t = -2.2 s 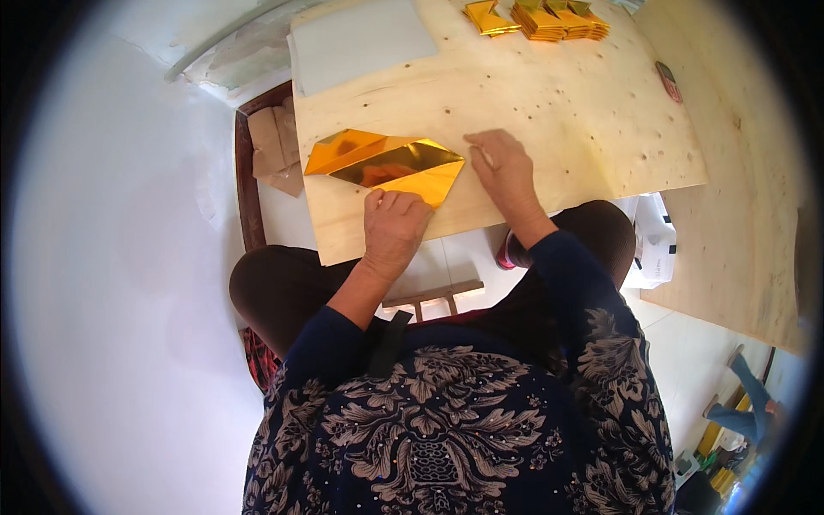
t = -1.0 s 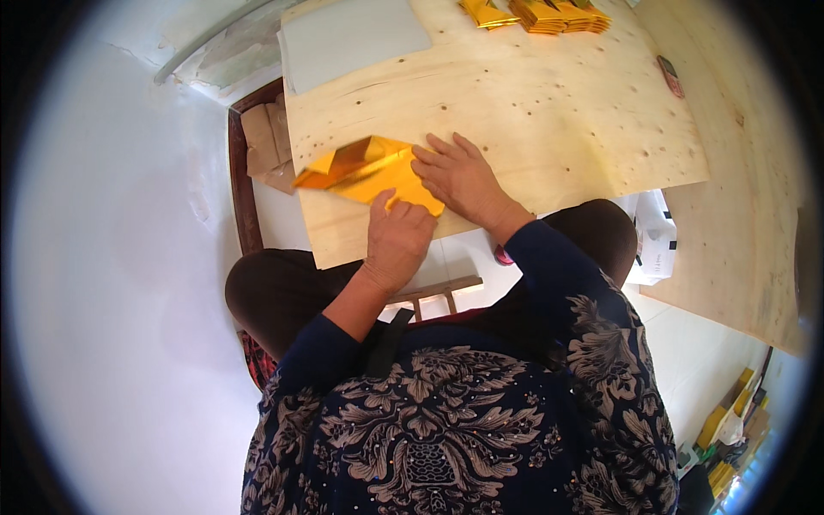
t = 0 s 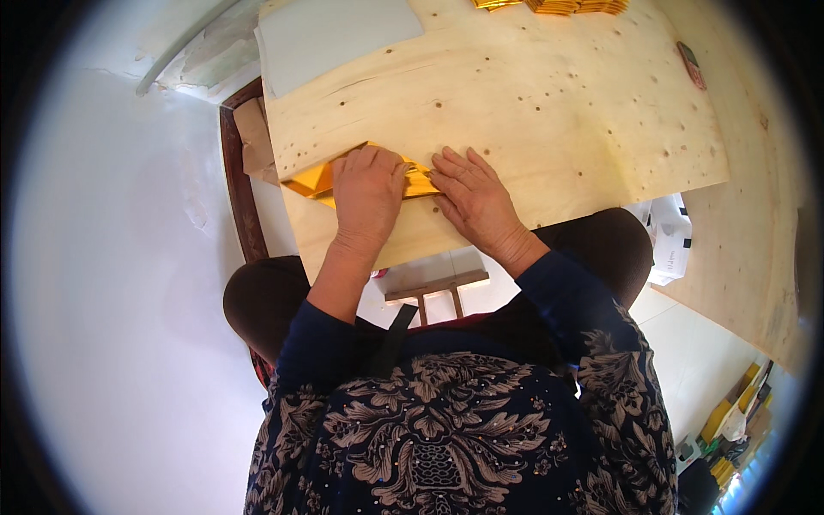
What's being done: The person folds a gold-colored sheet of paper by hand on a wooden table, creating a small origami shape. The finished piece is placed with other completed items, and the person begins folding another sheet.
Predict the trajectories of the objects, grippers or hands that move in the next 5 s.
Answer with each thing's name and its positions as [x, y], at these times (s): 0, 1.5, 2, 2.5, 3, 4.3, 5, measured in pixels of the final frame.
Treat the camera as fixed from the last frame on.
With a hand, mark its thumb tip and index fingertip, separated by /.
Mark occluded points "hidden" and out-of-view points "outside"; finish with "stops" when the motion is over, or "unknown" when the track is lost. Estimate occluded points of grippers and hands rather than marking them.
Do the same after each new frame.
gold foil paper sheet: [360, 175] [388, 184] [388, 183] [388, 181] [348, 181] [349, 175] [367, 170]
left hand: [400, 163]/[389, 161] [382, 164]/[380, 168] [386, 163]/[380, 168] [390, 159]/[370, 159] [383, 159]/[370, 153] [410, 240]/[379, 200] [334, 156]/[321, 146]
right hand: [440, 200]/[432, 173] [446, 229]/[438, 191] [448, 226]/[441, 192] [445, 220]/[440, 193] [406, 183]/[393, 165] [397, 178]/[394, 159] [401, 159]/[407, 138]

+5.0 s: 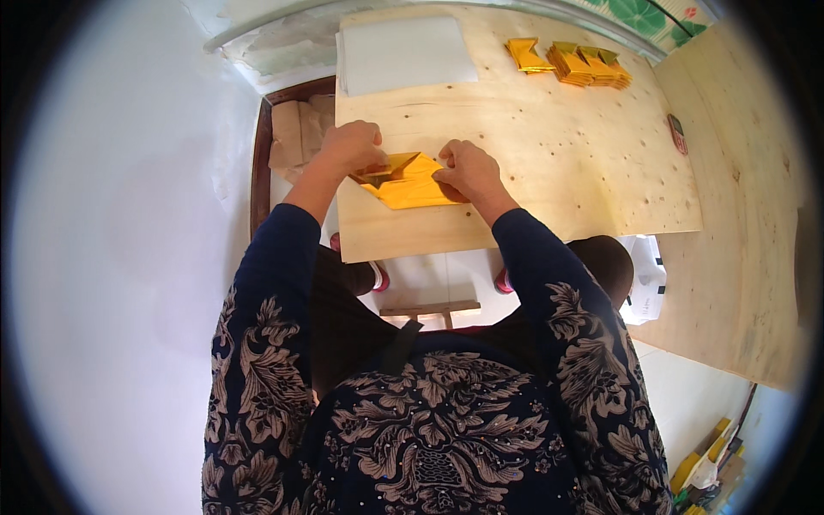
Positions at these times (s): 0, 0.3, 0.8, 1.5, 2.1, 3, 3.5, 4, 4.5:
gold foil paper sheet: [407, 179] [406, 186] [423, 206] [428, 208] [427, 215] [430, 211] [427, 214] [427, 215] [435, 212]
left hand: [383, 160]/[372, 149] [389, 179]/[383, 163] [405, 232]/[409, 224] [431, 218]/[433, 183] [420, 256]/[418, 211] [410, 205]/[405, 196] [402, 201]/[394, 196] [404, 203]/[394, 198] [418, 216]/[427, 199]
right hand: [438, 176]/[446, 160] [436, 178]/[442, 163] [454, 214]/[451, 211] [431, 223]/[433, 199] [462, 215]/[466, 186] [452, 224]/[466, 227] stops

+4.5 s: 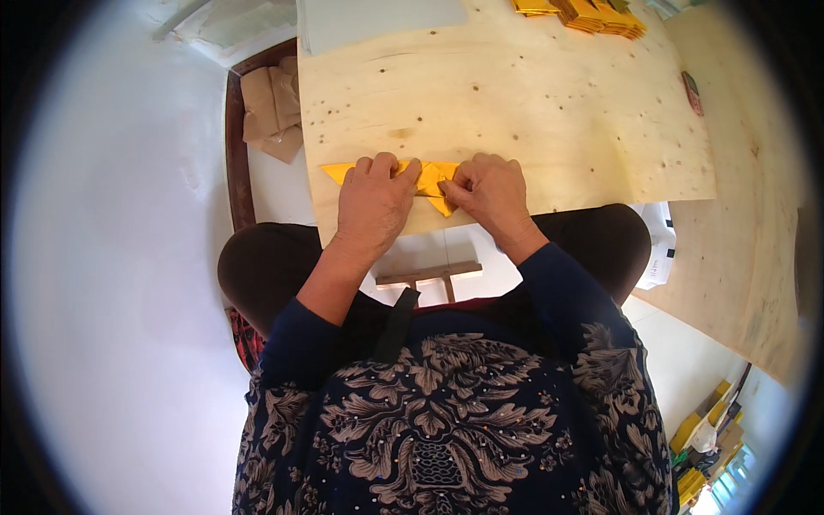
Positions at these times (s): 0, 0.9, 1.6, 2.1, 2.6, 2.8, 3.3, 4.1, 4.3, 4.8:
gold foil paper sheet: [425, 179] [403, 172] [396, 172] [411, 171] [420, 185] [402, 171] [403, 162] [399, 154] [401, 152] [407, 153]
left hand: [405, 186]/[415, 166] [406, 204]/[391, 163] [338, 185]/[311, 159] [408, 200]/[407, 166] [399, 190]/[406, 167] [396, 182]/[403, 163] [394, 183]/[400, 168] [386, 210]/[385, 200] [375, 205]/[372, 193] [412, 254]/[405, 214]
right hand: [447, 188]/[463, 192] [403, 216]/[410, 165] [402, 215]/[410, 165] [405, 209]/[413, 172] [465, 205]/[476, 207] [423, 226]/[429, 233] [422, 227]/[402, 203] [408, 212]/[405, 193] [403, 197]/[415, 184] [407, 190]/[420, 182]

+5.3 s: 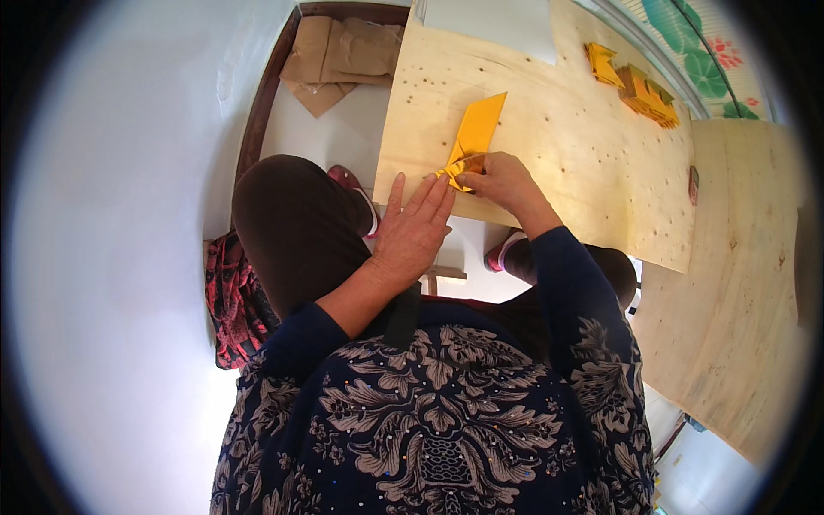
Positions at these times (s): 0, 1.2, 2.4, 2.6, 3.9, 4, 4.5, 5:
gold foil paper sheet: [472, 144] [466, 141] [465, 143] [463, 137] [450, 165] [448, 168] [456, 161] [509, 193]
left hand: [442, 232]/[450, 189] [449, 230]/[461, 188] [453, 225]/[434, 171] [468, 234]/[465, 181] [430, 239]/[441, 203] [431, 237]/[436, 202] [434, 211]/[409, 179] [463, 218]/[452, 207]
right hand: [459, 177]/[467, 177] [464, 159]/[479, 162] [465, 152]/[483, 158] [463, 152]/[480, 158] [459, 200]/[442, 206] [454, 202]/[441, 208] [457, 211]/[451, 215] [548, 231]/[585, 203]

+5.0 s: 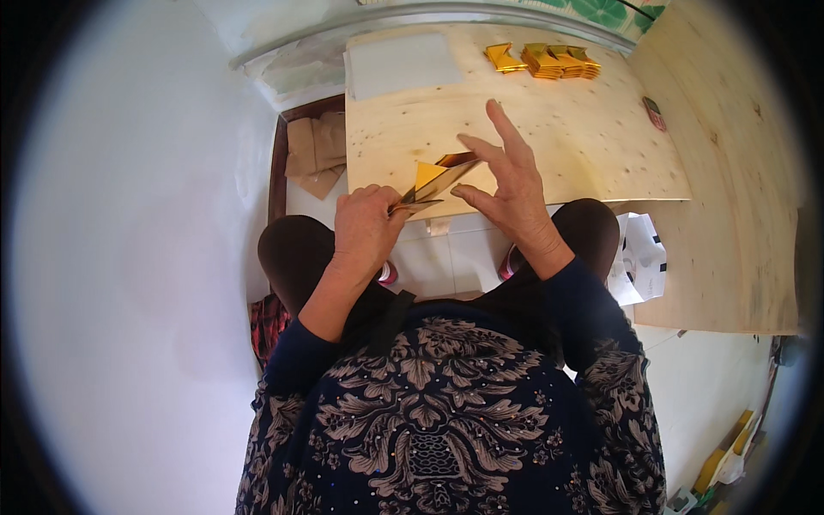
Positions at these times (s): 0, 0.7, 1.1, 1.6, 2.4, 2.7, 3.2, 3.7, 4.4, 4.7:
gold foil paper sheet: [433, 182] [450, 173] [431, 148] [459, 146] [443, 158] [443, 157] [411, 164] [420, 179] stops
left hand: [405, 212]/[396, 208] [445, 215]/[442, 212] [437, 186]/[436, 181] [422, 206]/[420, 187] [383, 171]/[408, 197] [362, 165]/[373, 164] [380, 199]/[381, 149] [411, 212]/[414, 181] [390, 210]/[400, 192] [400, 213]/[413, 191]
right hand: [462, 190]/[465, 151] [481, 164]/[480, 154] [464, 176]/[455, 169] [468, 158]/[468, 168] [455, 166]/[455, 176] [451, 170]/[453, 176] [429, 153]/[424, 144] [436, 191]/[427, 172] [429, 189]/[428, 172] [429, 189]/[427, 172]

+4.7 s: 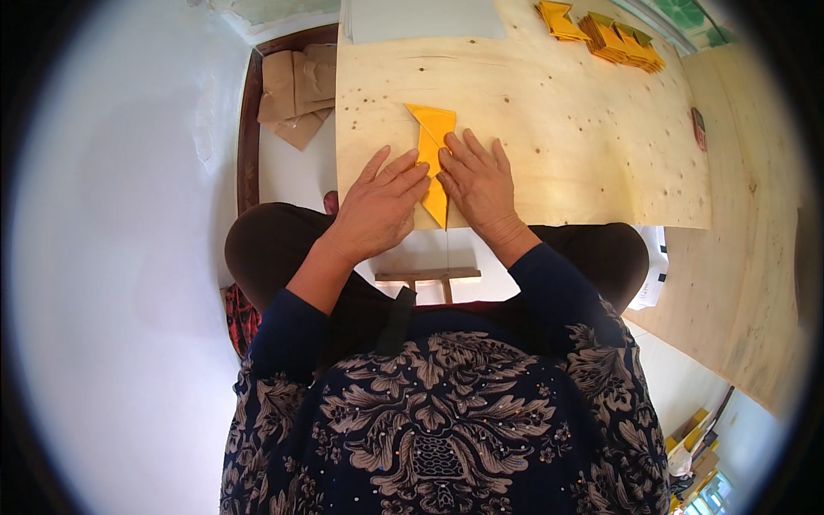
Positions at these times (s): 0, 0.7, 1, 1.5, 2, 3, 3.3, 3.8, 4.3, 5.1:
gold foil paper sheet: [433, 162] [429, 165] [434, 179] [429, 175] [431, 169] [434, 158] stops
left hand: [404, 208]/[424, 180] [406, 242]/[419, 195] [422, 232]/[435, 202] [422, 223]/[432, 210] [420, 223]/[430, 204] [419, 200]/[419, 189] [430, 251]/[440, 224] [424, 222]/[414, 183] [424, 203]/[419, 194] [439, 255]/[438, 214]
right hand: [443, 175]/[443, 152] [445, 181]/[442, 156] [450, 195]/[444, 171] [452, 200]/[441, 174] [450, 219]/[442, 209] [432, 197]/[439, 188] [431, 192]/[439, 185] [436, 192]/[442, 183] [442, 207]/[438, 185] [438, 190]/[439, 167]

